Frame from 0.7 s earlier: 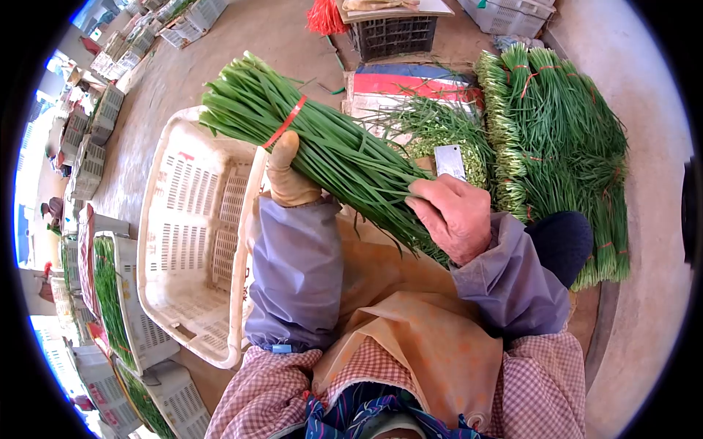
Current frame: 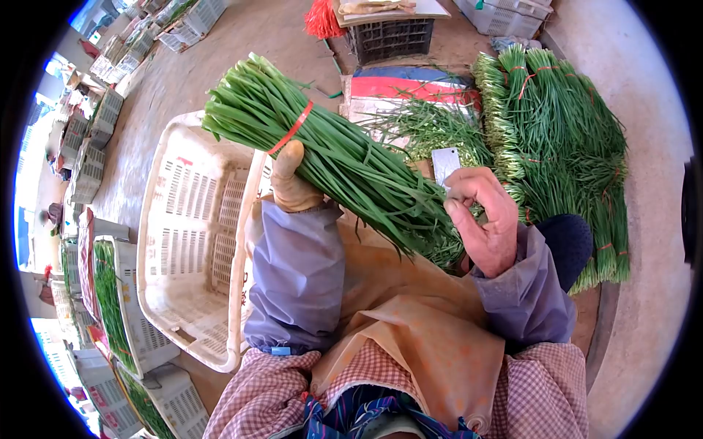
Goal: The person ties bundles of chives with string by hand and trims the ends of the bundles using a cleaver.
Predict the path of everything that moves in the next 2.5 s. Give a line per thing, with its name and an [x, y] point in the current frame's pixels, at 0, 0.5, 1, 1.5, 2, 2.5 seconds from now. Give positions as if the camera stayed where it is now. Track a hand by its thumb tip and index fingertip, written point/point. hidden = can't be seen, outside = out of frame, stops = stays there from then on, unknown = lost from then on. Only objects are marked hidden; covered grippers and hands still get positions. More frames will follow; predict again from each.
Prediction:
chive bundle tied with red string: [324, 151] [320, 145] [303, 150] [254, 159] [273, 155] [260, 156]
left hand: [293, 146]/[320, 113] [292, 144]/[314, 111] [278, 150]/[276, 113] [212, 181]/[244, 121] [224, 170]/[248, 107] [213, 183]/[245, 112]
right hand: [446, 208]/[450, 198] [439, 171]/[434, 179] [387, 190]/[384, 167] [422, 203]/[424, 200] [417, 186]/[418, 170] [454, 157]/[440, 158]

